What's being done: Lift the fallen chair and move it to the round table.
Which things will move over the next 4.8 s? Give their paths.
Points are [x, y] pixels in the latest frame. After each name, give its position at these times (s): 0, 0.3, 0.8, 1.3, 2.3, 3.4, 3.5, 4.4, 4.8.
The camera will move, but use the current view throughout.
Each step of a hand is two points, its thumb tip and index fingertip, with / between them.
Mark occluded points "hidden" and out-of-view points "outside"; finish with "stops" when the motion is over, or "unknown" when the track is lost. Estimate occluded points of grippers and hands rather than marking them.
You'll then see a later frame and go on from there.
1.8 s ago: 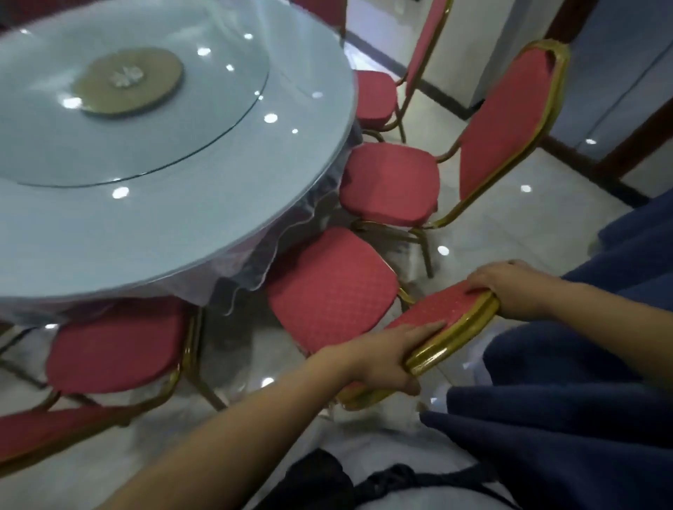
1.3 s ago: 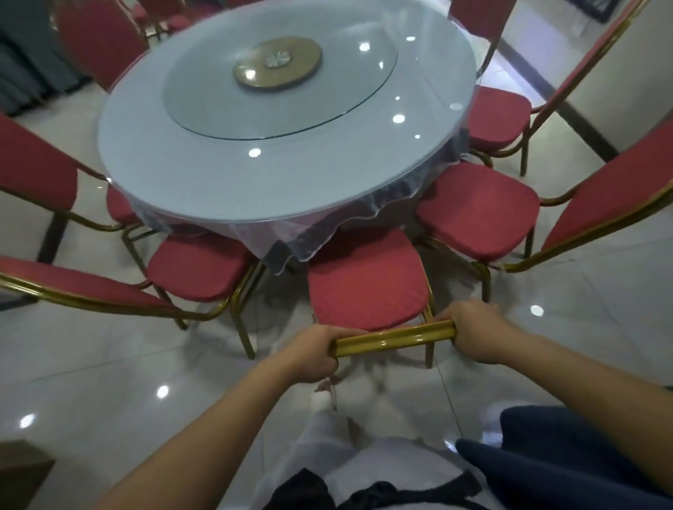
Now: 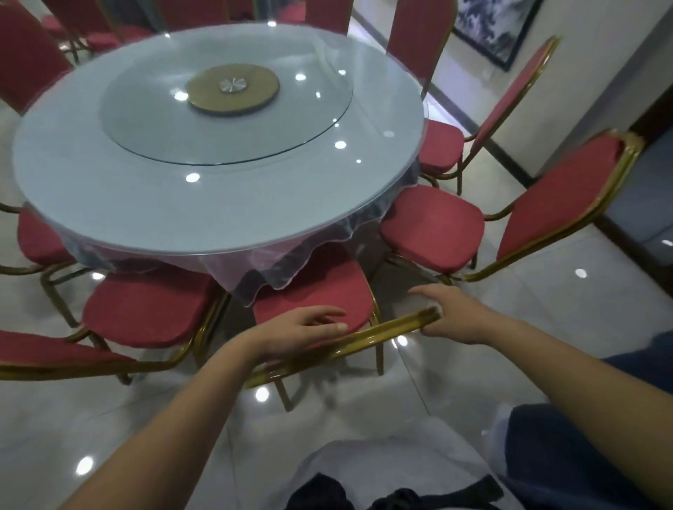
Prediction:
red chair with gold frame: [321, 321] [425, 208] stops
red chair with gold frame: [478, 226] [478, 226] [478, 226] [483, 217] [470, 228] [450, 201] stops
red chair with gold frame: [468, 135] [468, 135] [468, 135] [468, 135] [468, 135] [468, 135] [463, 118] [426, 115] [418, 110]
left hand: [349, 328]/[351, 312] [433, 272]/[431, 249] [601, 227]/[576, 196] [661, 169]/[612, 163] [594, 209]/[580, 198] [574, 78]/[543, 68] [566, 78]/[535, 68] [489, 57]/[491, 53] [483, 49]/[481, 46]
right hand: [419, 331]/[410, 290] [515, 257]/[515, 224] [642, 197]/[644, 166] [655, 171]/[647, 135] [599, 152]/[592, 152] [596, 70]/[583, 57] [598, 63]/[584, 49] [500, 36]/[499, 33] [490, 28]/[491, 26]

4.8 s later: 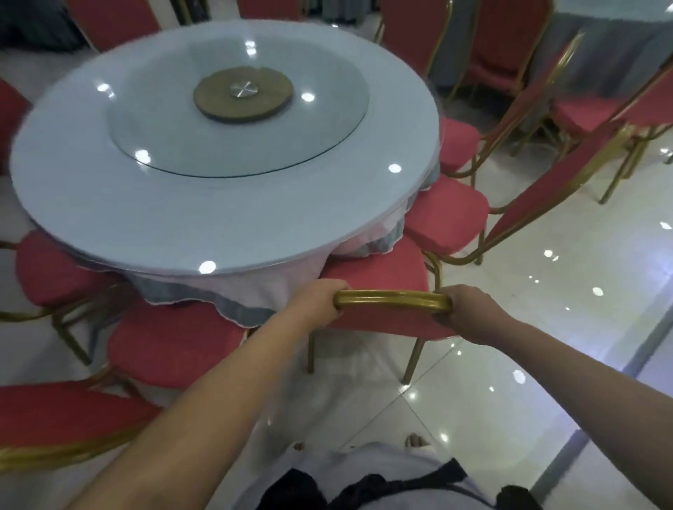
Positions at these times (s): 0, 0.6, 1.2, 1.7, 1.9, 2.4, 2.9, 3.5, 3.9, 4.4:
red chair with gold frame: [379, 294] [360, 340] [356, 322] stops
red chair with gold frame: [484, 216] [484, 216] [484, 216] [484, 216] [484, 216] [484, 216] [493, 195] [479, 213] [473, 215] [484, 210]
left hand: [340, 309]/[351, 304] [385, 439]/[414, 404] [405, 403]/[420, 390] [570, 314]/[511, 274] [572, 292]/[538, 251] [598, 188]/[562, 166] [596, 185]/[586, 176] [605, 195]/[605, 192] [607, 189]/[616, 185] [657, 110]/[633, 108]
right hand: [439, 316]/[436, 315] [488, 375]/[479, 371] [491, 349]/[481, 343] [602, 296]/[586, 264] [634, 279]/[622, 248] [638, 161]/[630, 137] [615, 143]/[596, 127] [613, 140]/[605, 148] [610, 130]/[610, 136] [656, 106]/[631, 92]

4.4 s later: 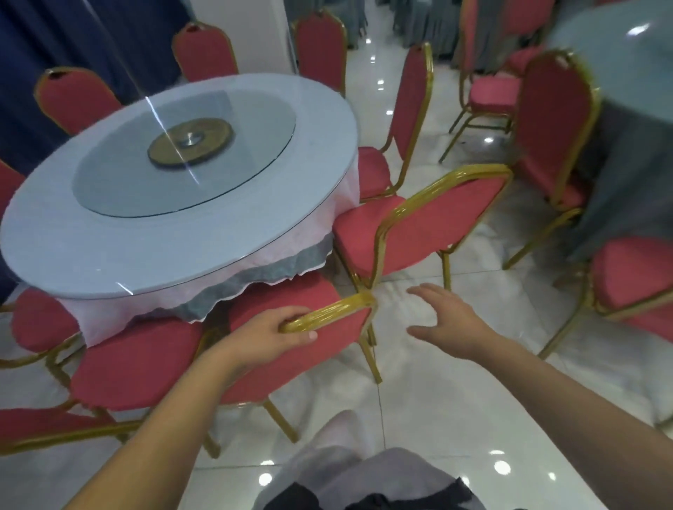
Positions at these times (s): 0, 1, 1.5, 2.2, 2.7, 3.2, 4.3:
red chair with gold frame: [294, 336] [285, 358] stops
red chair with gold frame: [410, 231] [404, 243] [399, 255] [413, 242] [392, 239] [391, 247] [391, 247]
red chair with gold frame: [394, 137] [394, 137] [394, 137] [394, 137] [394, 137] [394, 137] [418, 95]
left hand: [317, 334]/[316, 313] [415, 214]/[413, 209] [413, 235]/[420, 222] [514, 200]/[501, 187] [495, 184]/[473, 178] [448, 91]/[433, 92] [459, 70]/[439, 63]
right hand: [407, 329]/[408, 288] [486, 191]/[463, 181] [501, 179]/[494, 182] [524, 129]/[515, 139] [502, 122]/[480, 128] [452, 51]/[449, 60] [442, 45]/[437, 39]

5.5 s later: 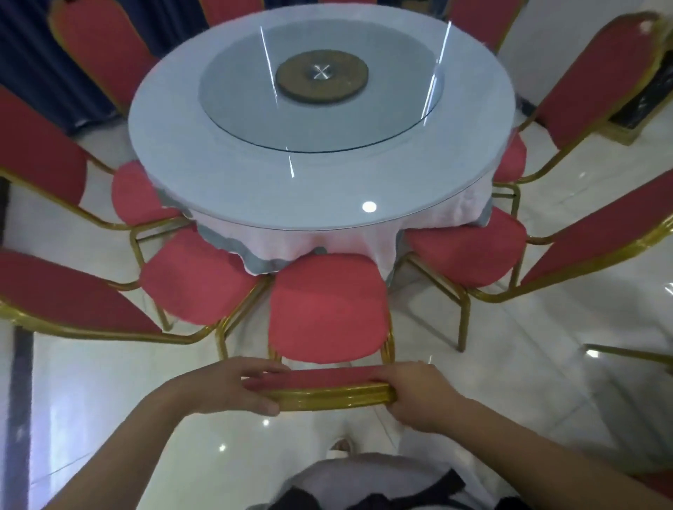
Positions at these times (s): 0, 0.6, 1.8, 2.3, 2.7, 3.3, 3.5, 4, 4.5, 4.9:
red chair with gold frame: [329, 336] [355, 316] [380, 321] stops
left hand: [281, 419]/[296, 372] [323, 383]/[359, 354] outside outside outside outside outside outside outside outside
right hand: [387, 393]/[351, 373] [433, 358]/[423, 345] outside outside unknown

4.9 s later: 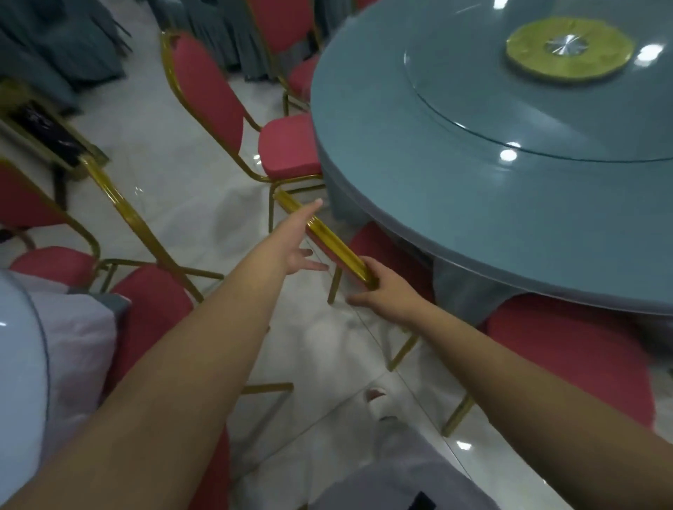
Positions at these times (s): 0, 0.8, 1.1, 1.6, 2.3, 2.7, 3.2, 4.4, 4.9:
red chair with gold frame: [578, 358] [578, 358] [578, 358] [578, 358] [569, 381] [536, 382] [552, 370] [575, 375] [575, 375]
red chair with gold frame: [357, 252] [304, 270] [312, 282] stops
left hand: [329, 200]/[309, 210] [216, 225]/[216, 220] [265, 218]/[269, 189] [424, 343]/[444, 321] outside outside outside outside outside
right hand: [344, 298]/[358, 256] [234, 296]/[245, 252] [261, 294]/[280, 271] [482, 370]/[491, 344] outside outside outside outside outside

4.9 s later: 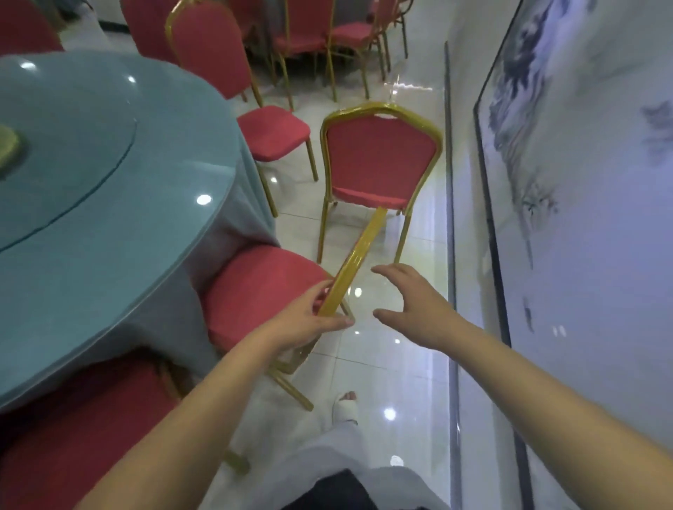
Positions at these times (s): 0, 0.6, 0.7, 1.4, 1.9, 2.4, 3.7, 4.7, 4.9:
red chair with gold frame: [294, 297] [294, 304] [291, 301] [278, 279] [288, 276] stops
red chair with gold frame: [376, 168] [376, 168] [376, 168] [376, 168] [376, 168] [373, 171] [317, 168] [282, 139] [297, 145]
left hand: [353, 324]/[344, 283] [343, 317]/[337, 271] [350, 324]/[335, 279] [335, 268]/[335, 254] [341, 177]/[329, 178] [365, 126]/[349, 98] [376, 99]/[364, 94] [331, 77]/[333, 69] [354, 80]/[345, 79]
right hand: [372, 311]/[371, 265] [375, 237]/[355, 247] [379, 230]/[355, 244] [353, 183]/[354, 191] [371, 147]/[355, 134] [411, 132]/[408, 120] [360, 70]/[354, 71] [315, 47]/[317, 47] [330, 48]/[334, 48]

